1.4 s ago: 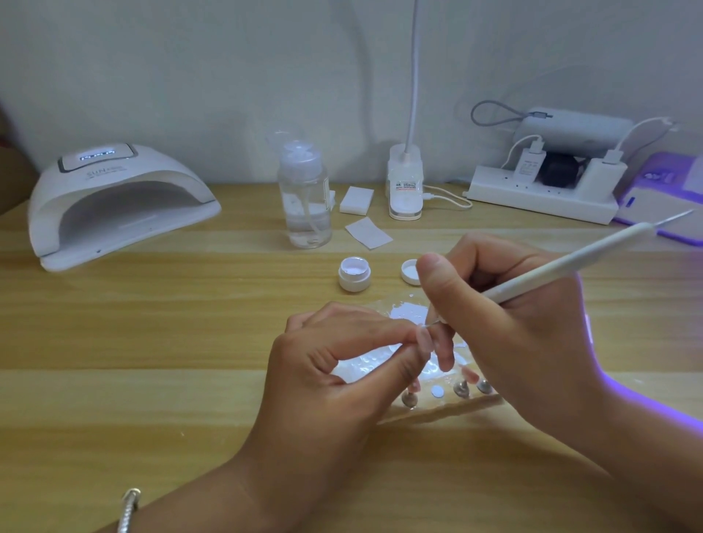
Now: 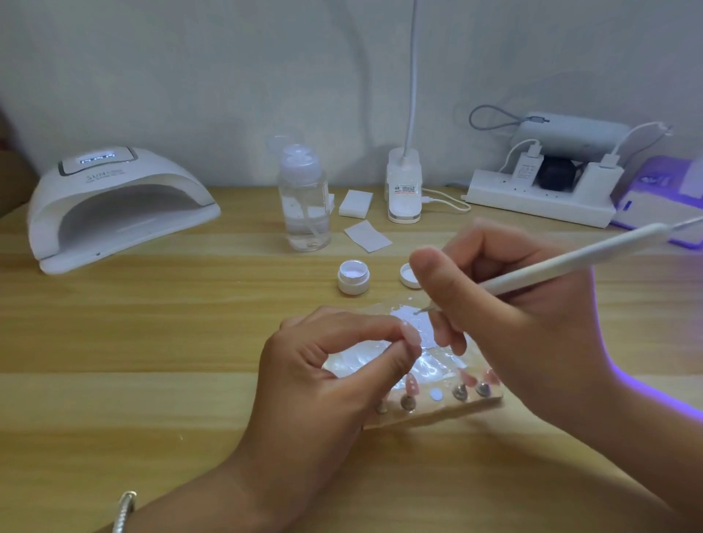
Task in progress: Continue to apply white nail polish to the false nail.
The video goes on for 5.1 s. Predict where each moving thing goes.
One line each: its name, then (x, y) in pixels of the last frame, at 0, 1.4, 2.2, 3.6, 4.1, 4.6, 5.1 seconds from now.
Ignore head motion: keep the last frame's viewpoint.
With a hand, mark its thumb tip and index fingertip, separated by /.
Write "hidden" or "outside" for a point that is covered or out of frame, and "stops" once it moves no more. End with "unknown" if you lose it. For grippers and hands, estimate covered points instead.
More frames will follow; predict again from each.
white dotting tool: (562, 265) (549, 272) (465, 273) (538, 277) (536, 277) (564, 240) (554, 231)
pink false nail on metal stand: (411, 334) (415, 340) (405, 331) (406, 333) (407, 334) (405, 330) (455, 373)
left hand: (427, 345)/(423, 337) (433, 343)/(429, 338) (425, 343)/(419, 344) (423, 340)/(425, 323) (422, 338)/(423, 321) (421, 346)/(421, 347) (472, 386)/(468, 365)
right hand: (421, 248)/(446, 297) (412, 264)/(439, 319) (409, 266)/(430, 312) (404, 267)/(429, 320) (406, 269)/(430, 324) (438, 223)/(464, 288) (458, 211)/(468, 264)

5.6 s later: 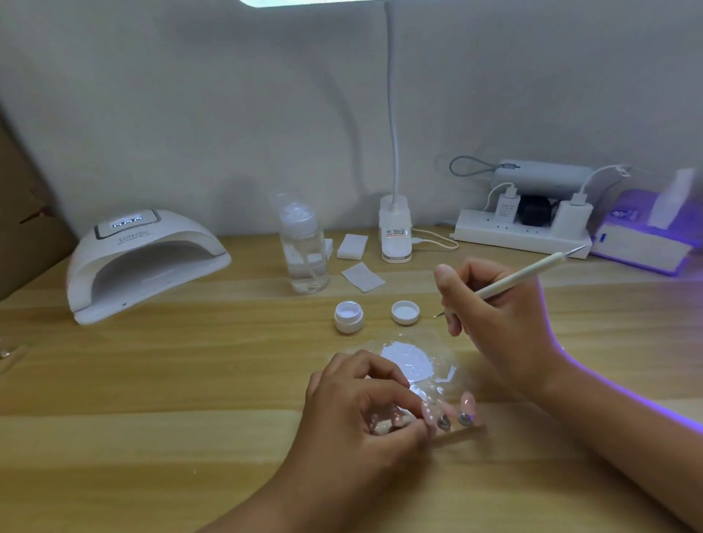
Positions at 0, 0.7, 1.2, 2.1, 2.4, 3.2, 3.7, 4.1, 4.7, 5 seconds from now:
white dotting tool: (510, 281) (451, 318) (450, 320) (465, 306) (462, 307) (464, 308) (473, 313) (488, 304) (501, 309) (509, 311)
pink false nail on metal stand: (428, 415) (418, 415) (419, 417) (407, 417) stops
pink false nail on metal stand: (444, 415) (444, 415) (444, 415) (435, 412) (435, 411) (429, 401) (380, 354) (395, 363) (405, 369) (408, 372)
left hand: (445, 433)/(448, 409) (440, 438)/(432, 391) (440, 445)/(423, 398) (446, 429)/(438, 409) (449, 425)/(441, 409) (430, 402)/(432, 402) (390, 361)/(397, 364) (407, 366)/(410, 358) (409, 372)/(416, 365) (411, 372)/(422, 383)
right hand: (437, 268)/(452, 307) (410, 295)/(414, 337) (407, 300)/(419, 341) (425, 280)/(422, 322) (423, 281)/(422, 324) (424, 283)/(423, 325) (413, 299)/(432, 331) (401, 296)/(414, 326) (393, 299)/(420, 342) (395, 299)/(429, 346)

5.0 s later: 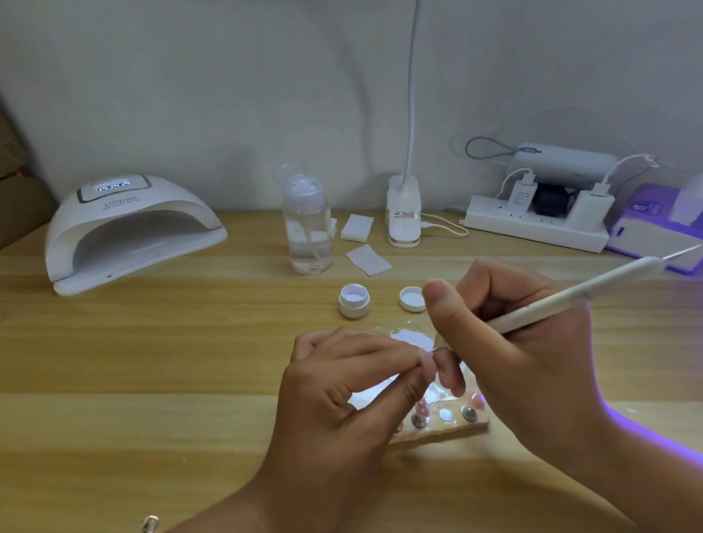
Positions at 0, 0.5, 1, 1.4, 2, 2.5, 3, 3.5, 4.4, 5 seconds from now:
white dotting tool: (564, 299) (556, 298) (565, 292) (569, 297) (583, 292) (562, 310) (551, 311) (548, 308) (503, 268) (470, 296)
pink false nail on metal stand: (427, 363) (427, 364) (426, 362) (426, 360) (412, 354) (419, 357) (420, 359) (420, 359) (399, 340) (382, 329)
left hand: (432, 362)/(443, 375) (431, 362)/(442, 373) (434, 363)/(439, 363) (436, 361)/(446, 362) (425, 366)/(430, 343) (431, 358)/(440, 367) (430, 358)/(439, 374) (428, 359)/(440, 379) (416, 353)/(423, 350) (398, 340)/(400, 322)
right hand: (424, 281)/(462, 335) (429, 283)/(460, 336) (439, 263)/(466, 327) (434, 270)/(464, 333) (453, 253)/(478, 324) (434, 275)/(456, 341) (427, 278)/(448, 339) (421, 282)/(459, 343) (414, 274)/(451, 307) (420, 285)/(426, 327)

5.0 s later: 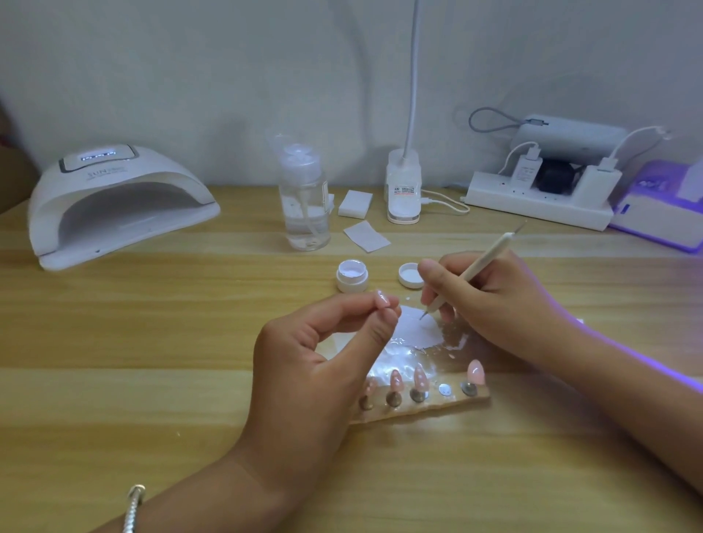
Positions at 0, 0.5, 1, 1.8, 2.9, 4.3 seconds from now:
white dotting tool: (472, 270) (527, 247) (559, 265) (557, 271) (481, 257) (547, 268)
pink false nail on metal stand: (382, 301) (395, 315) (417, 329) (418, 331) (394, 308) (408, 324)
left hand: (399, 312)/(401, 294) (410, 322)/(413, 318) (427, 335)/(434, 331) (430, 329)/(435, 312) (411, 323)/(412, 309) (420, 324)/(433, 328)
right hand: (421, 258)/(426, 302) (428, 237)/(440, 277) (444, 232)/(457, 297) (432, 251)/(444, 309) (433, 231)/(436, 295) (423, 251)/(442, 310)

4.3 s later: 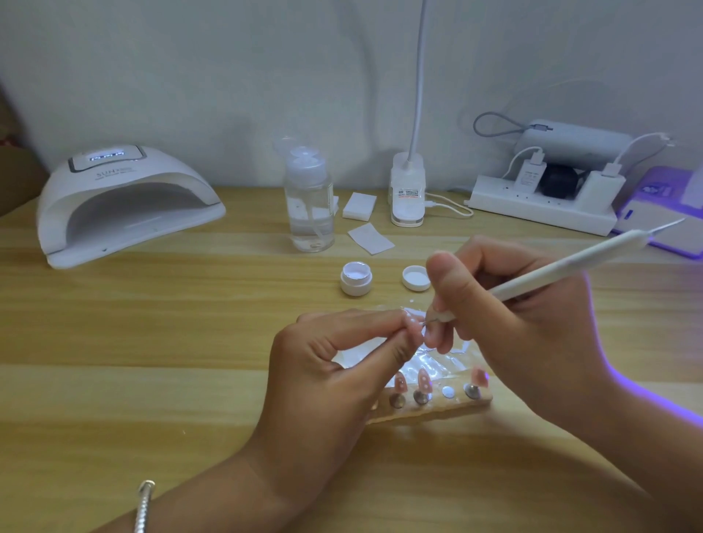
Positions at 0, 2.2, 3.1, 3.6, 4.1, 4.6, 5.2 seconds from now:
white dotting tool: (551, 273) (482, 295) (517, 362) (537, 353) (542, 329) (501, 266) (492, 290)
pink false nail on metal stand: (413, 326) (406, 311) (451, 385) stops
pink false nail on metal stand: (476, 384) (476, 384) (476, 384) (485, 381) (456, 350) (413, 307) (403, 303)
left hand: (424, 327)/(438, 331) (427, 329)/(431, 303) (455, 422)/(424, 390) (455, 420)/(423, 386) (475, 379)/(465, 326) (419, 331)/(432, 328) (407, 326)/(418, 317)
right hand: (429, 254)/(447, 313) (395, 312)/(394, 272) (450, 388)/(442, 347) (471, 383)/(460, 340) (447, 357)/(450, 312) (477, 220)/(433, 250) (457, 252)/(441, 305)

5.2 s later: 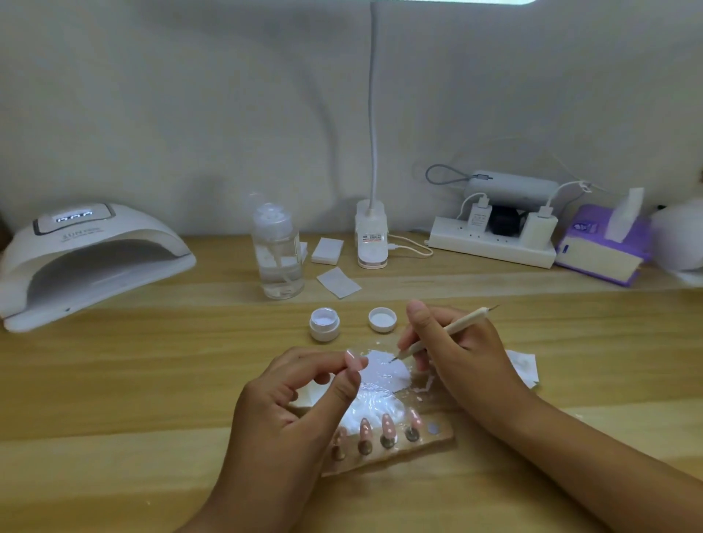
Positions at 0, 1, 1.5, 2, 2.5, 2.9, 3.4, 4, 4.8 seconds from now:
white dotting tool: (444, 333) (487, 320) (500, 350) (494, 347) (495, 347) (501, 337) (444, 312) (460, 298) (484, 329)
pink false nail on metal stand: (351, 362) (358, 377) (364, 388) (365, 392) (364, 393) (366, 389) (353, 377) (348, 373) (364, 391)
left hand: (364, 377)/(374, 367) (377, 385)/(383, 380) (389, 390)/(396, 371) (389, 387)/(396, 372) (389, 390)/(396, 372) (389, 387)/(393, 372) (380, 381)/(383, 378) (369, 376)/(375, 369) (386, 386)/(393, 371)
right hand: (410, 300)/(401, 348) (413, 290)/(405, 316) (392, 328)/(404, 371) (384, 327)/(401, 371) (387, 328)/(404, 371) (389, 316)/(417, 367) (409, 284)/(404, 343) (422, 268)/(397, 317) (390, 312)/(397, 366)

